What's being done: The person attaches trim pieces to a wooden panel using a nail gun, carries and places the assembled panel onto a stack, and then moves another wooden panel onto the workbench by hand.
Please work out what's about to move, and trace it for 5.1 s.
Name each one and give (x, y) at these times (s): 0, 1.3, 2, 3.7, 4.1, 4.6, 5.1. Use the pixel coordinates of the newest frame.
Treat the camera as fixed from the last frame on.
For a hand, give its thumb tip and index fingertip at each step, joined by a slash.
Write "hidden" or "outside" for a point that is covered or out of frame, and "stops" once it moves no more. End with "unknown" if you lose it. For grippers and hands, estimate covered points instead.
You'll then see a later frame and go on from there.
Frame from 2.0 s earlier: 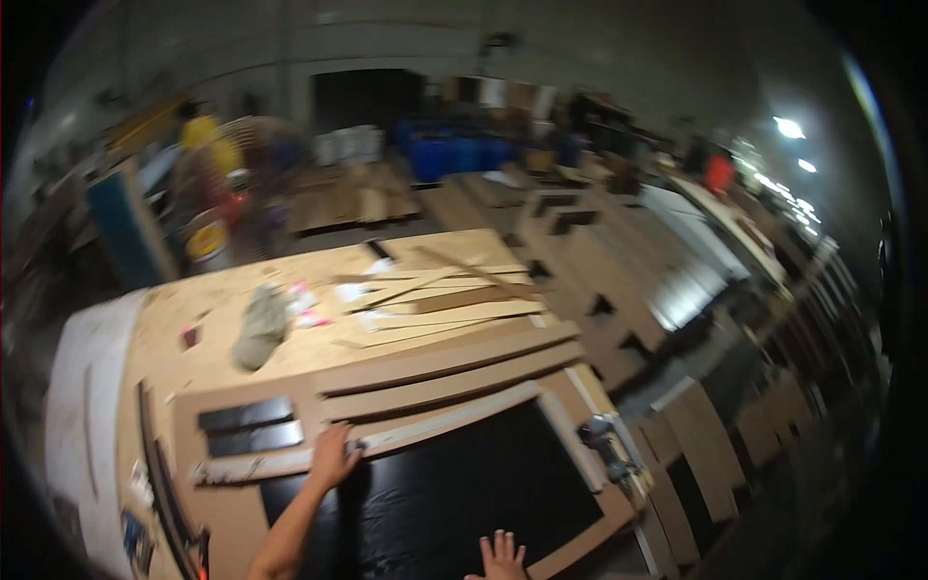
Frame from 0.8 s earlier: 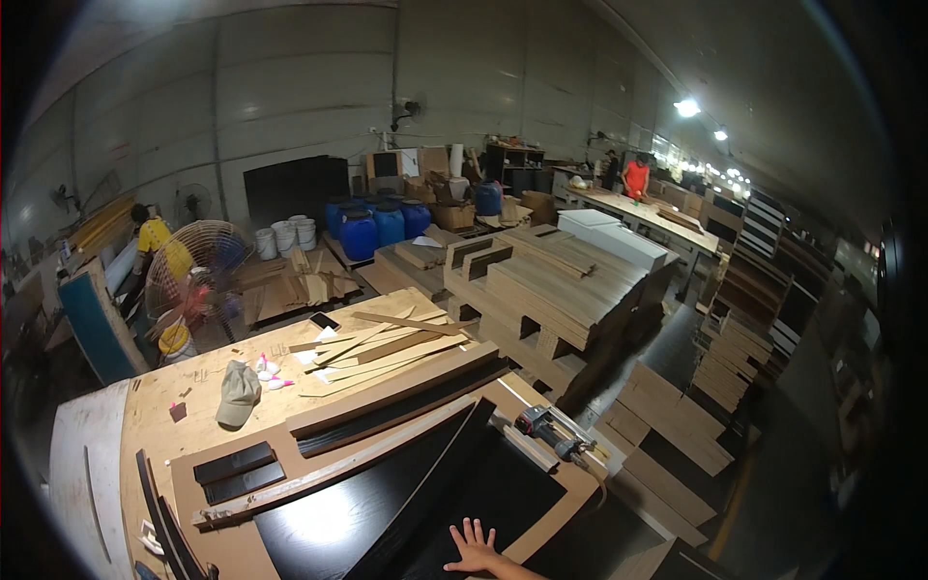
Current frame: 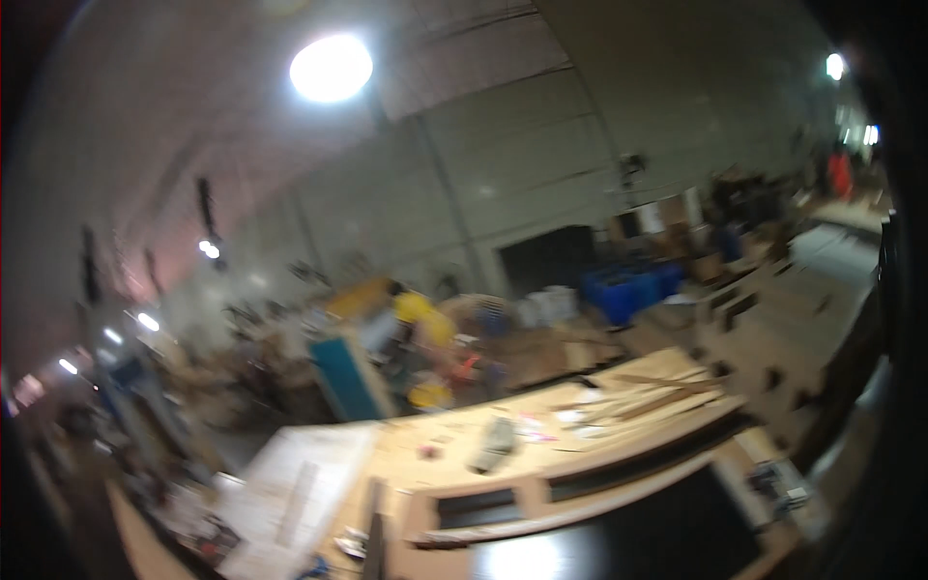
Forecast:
long black wooden trim strip: hidden outside outside (602, 520) (592, 520) stops
left hand: outside outside outside (461, 572)/(458, 571) (469, 575)/(465, 573) outside outside
right hand: outside outside outside (636, 514)/(658, 514) (636, 545)/(653, 537) outside unknown

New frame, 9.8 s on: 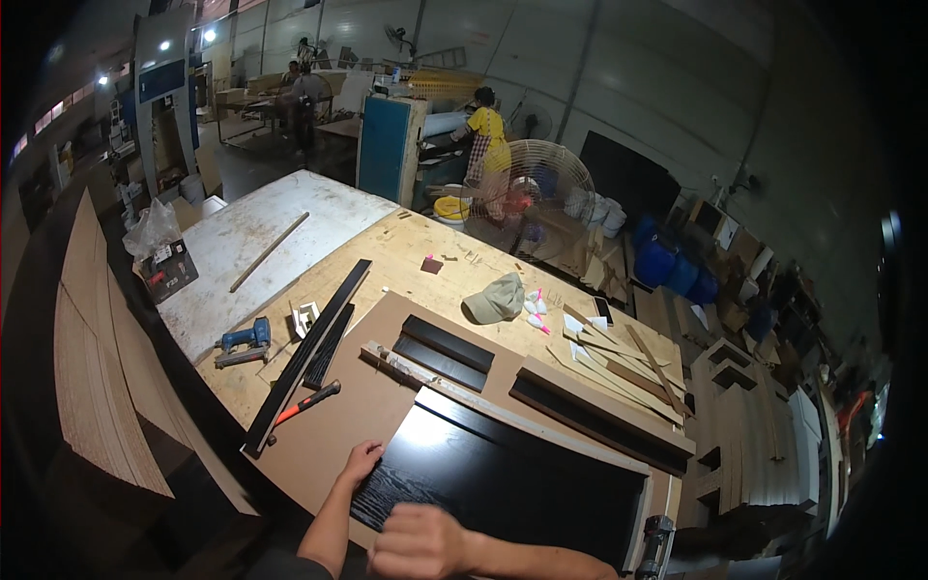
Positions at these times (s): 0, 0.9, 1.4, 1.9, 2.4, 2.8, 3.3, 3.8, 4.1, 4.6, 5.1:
right hand: outside/(403, 573) outside outside outside outside/(376, 577) outside outside outside outside outside outside

